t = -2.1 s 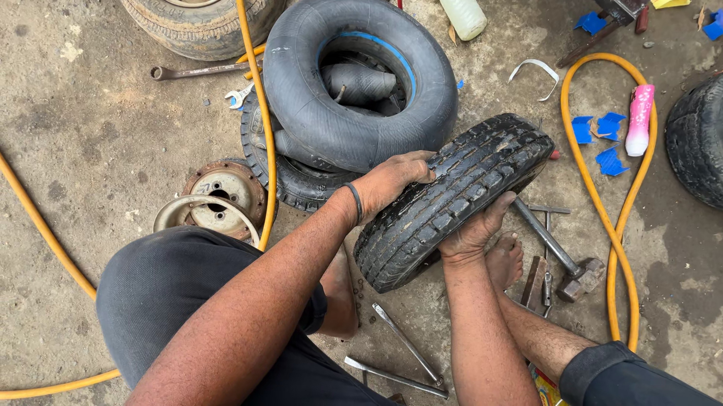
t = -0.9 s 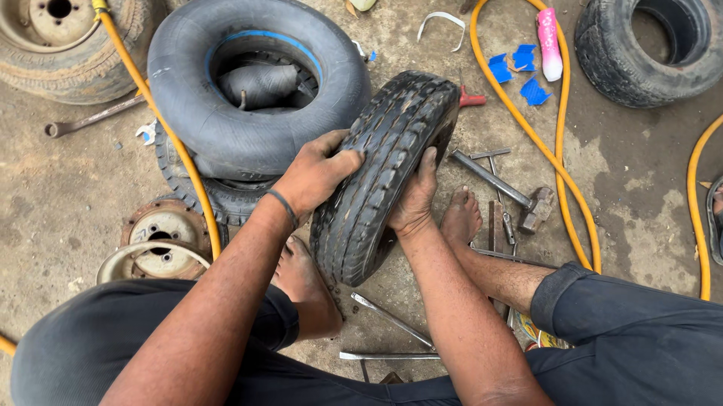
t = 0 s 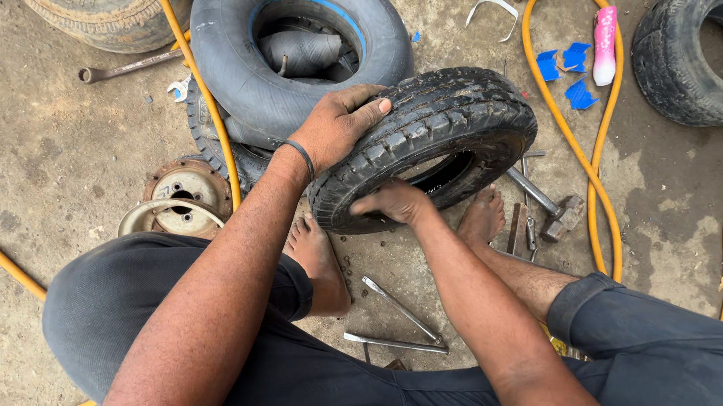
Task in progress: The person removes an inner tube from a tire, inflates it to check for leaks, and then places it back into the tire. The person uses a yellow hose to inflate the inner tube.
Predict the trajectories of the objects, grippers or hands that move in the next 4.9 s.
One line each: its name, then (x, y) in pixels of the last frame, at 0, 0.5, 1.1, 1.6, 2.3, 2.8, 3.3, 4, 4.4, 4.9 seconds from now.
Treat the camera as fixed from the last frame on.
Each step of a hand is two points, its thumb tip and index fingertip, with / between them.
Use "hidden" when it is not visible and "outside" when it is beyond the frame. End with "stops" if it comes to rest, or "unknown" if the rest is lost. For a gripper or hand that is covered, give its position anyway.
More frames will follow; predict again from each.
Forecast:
small black treaded tire: (424, 147) (416, 145) (430, 134) (434, 134) (419, 128) (420, 129) (397, 148) (399, 146) (409, 148) (406, 143)
left hand: (388, 104)/(387, 93) (397, 103)/(388, 86) (391, 115)/(392, 99) (397, 112)/(400, 97) (392, 117)/(380, 89) (392, 109)/(382, 82) (373, 105)/(366, 82) (381, 103)/(378, 82) (401, 114)/(400, 84) (402, 95)/(381, 71)
right hand: (356, 214)/(346, 180) (398, 188)/(373, 154) (373, 227)/(368, 189) (384, 202)/(369, 168) (447, 133)/(405, 109) (379, 208)/(368, 163) (383, 170)/(357, 144) (350, 219)/(333, 181) (373, 235)/(365, 195) (439, 143)/(402, 132)

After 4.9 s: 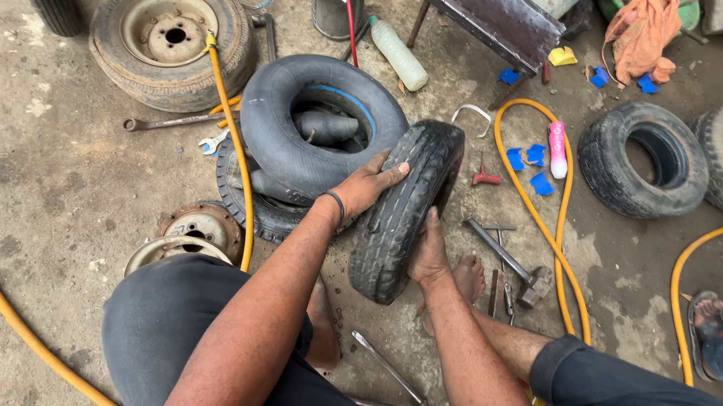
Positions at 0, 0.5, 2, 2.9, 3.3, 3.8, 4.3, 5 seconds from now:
small black treaded tire: (407, 209) (433, 226) (449, 213) (450, 218) (444, 220) (430, 219) (439, 220) (441, 222)
left hand: (409, 170)/(390, 152) (432, 227)/(410, 170) (431, 253)/(416, 202) (438, 262)/(430, 227) (433, 234)/(423, 203) (427, 234)/(402, 199) (429, 225)/(416, 198) (425, 218)/(414, 208)
right hand: (434, 210)/(402, 200) (482, 188)/(450, 188) (483, 226)/(462, 211) (486, 227)/(462, 211) (471, 228)/(450, 216) (451, 231)/(442, 214) (470, 230)/(453, 216) (448, 241)/(448, 215)

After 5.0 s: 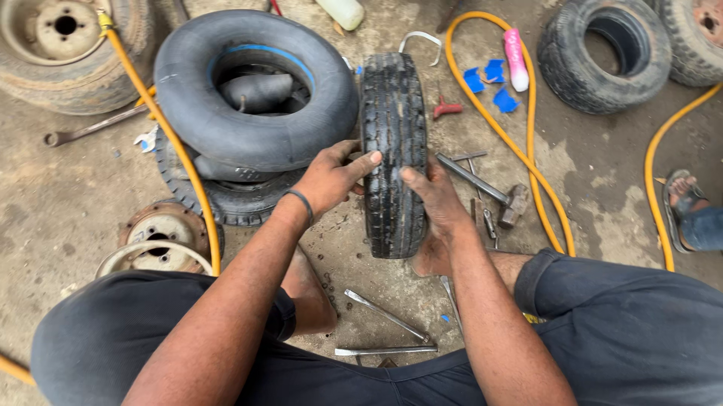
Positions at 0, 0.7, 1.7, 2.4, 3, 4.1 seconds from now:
small black treaded tire: (394, 156) (499, 118) (490, 193) stops
inflated inner tube with blue stripe: (258, 90) (258, 90) (285, 91) (561, 163) (547, 166) (547, 166)
crumpled rubber tube flap: (256, 91) (256, 91) (256, 91) (239, 130) (244, 128) (412, 129)
worn grey tire: (237, 186) (237, 186) (237, 186) (237, 186) (237, 186) (252, 143)
left hand: (377, 156)/(368, 149) (375, 154)/(360, 143) (346, 152)/(338, 98) (307, 157)/(307, 146) (280, 157)/(284, 146) (310, 170)/(279, 173)
right hand: (406, 173)/(406, 149) (461, 153)/(490, 109) (560, 154)/(581, 105) (512, 218)/(542, 152) (481, 199)/(491, 160) (463, 168)/(474, 126)

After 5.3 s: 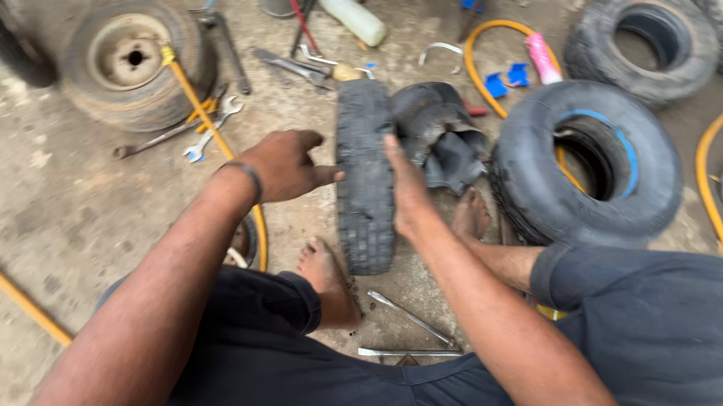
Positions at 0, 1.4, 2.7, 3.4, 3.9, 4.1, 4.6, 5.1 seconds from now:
worn grey tire: (366, 176) (330, 136) (334, 138) (315, 139) (308, 139) (315, 141) (323, 149) (326, 144)
left hand: (344, 177)/(318, 145) (315, 130)/(291, 86) (340, 126)/(301, 98) (343, 128)/(312, 91) (316, 95)/(304, 92) (324, 104)/(312, 100) (335, 117)/(326, 112) (330, 119)/(318, 107)
right hand: (392, 139)/(366, 151) (338, 234)/(330, 211) (304, 239)/(299, 217) (315, 199)/(301, 182) (358, 116)/(330, 124) (368, 116)/(335, 124) (375, 133)/(343, 138) (385, 122)/(347, 122)

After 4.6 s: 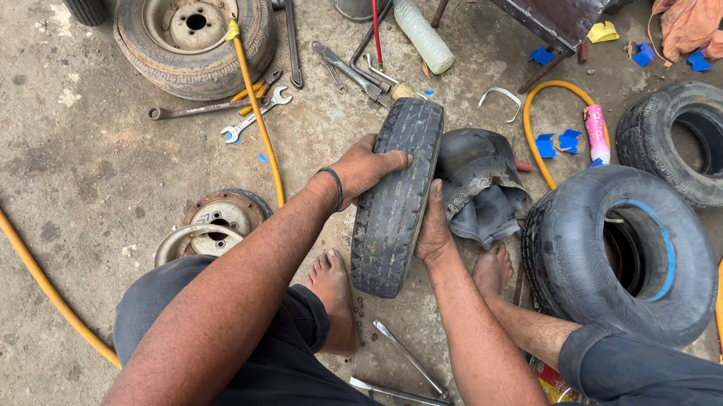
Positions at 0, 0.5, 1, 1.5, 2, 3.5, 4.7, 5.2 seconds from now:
worn grey tire: (396, 197) (393, 193) (390, 179) (396, 180) (398, 179) (419, 182) (403, 211) (366, 204)
left hand: (409, 161)/(392, 145) (402, 161)/(385, 138) (388, 141)/(378, 131) (399, 146)/(381, 134) (401, 152)/(387, 127) (431, 182)/(415, 106) (367, 259)/(372, 187) (363, 228)/(365, 140)
right hand: (441, 184)/(397, 172) (449, 172)/(403, 156) (429, 166)/(391, 143) (434, 170)/(400, 147) (438, 169)/(402, 149) (329, 253)/(322, 220) (334, 271)/(334, 257) (382, 260)/(385, 258)

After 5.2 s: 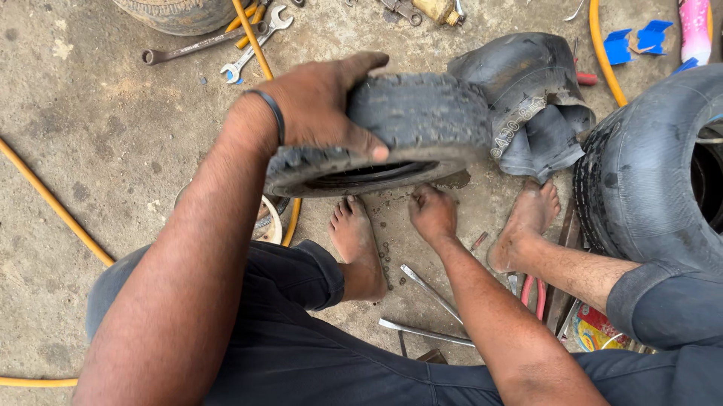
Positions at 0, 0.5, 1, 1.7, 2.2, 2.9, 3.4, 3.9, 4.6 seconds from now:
worn grey tire: (378, 135) (424, 119) (413, 140) (387, 149) (426, 130) (484, 136) (491, 140) (488, 137) (484, 132)
left hand: (376, 165)/(373, 52) (415, 85)/(380, 95) (358, 234)/(348, 226) (356, 235)/(352, 225) (358, 222)/(359, 213) (378, 217)/(380, 197) (433, 136)/(439, 100) unknown
right hand: (410, 198)/(412, 196) (455, 102)/(489, 47) (422, 180)/(461, 66) (386, 195)/(394, 90) (445, 119)/(503, 57) (581, 87)/(584, 75) (419, 256)/(427, 233) (408, 274)/(400, 250) (421, 219)/(410, 211)

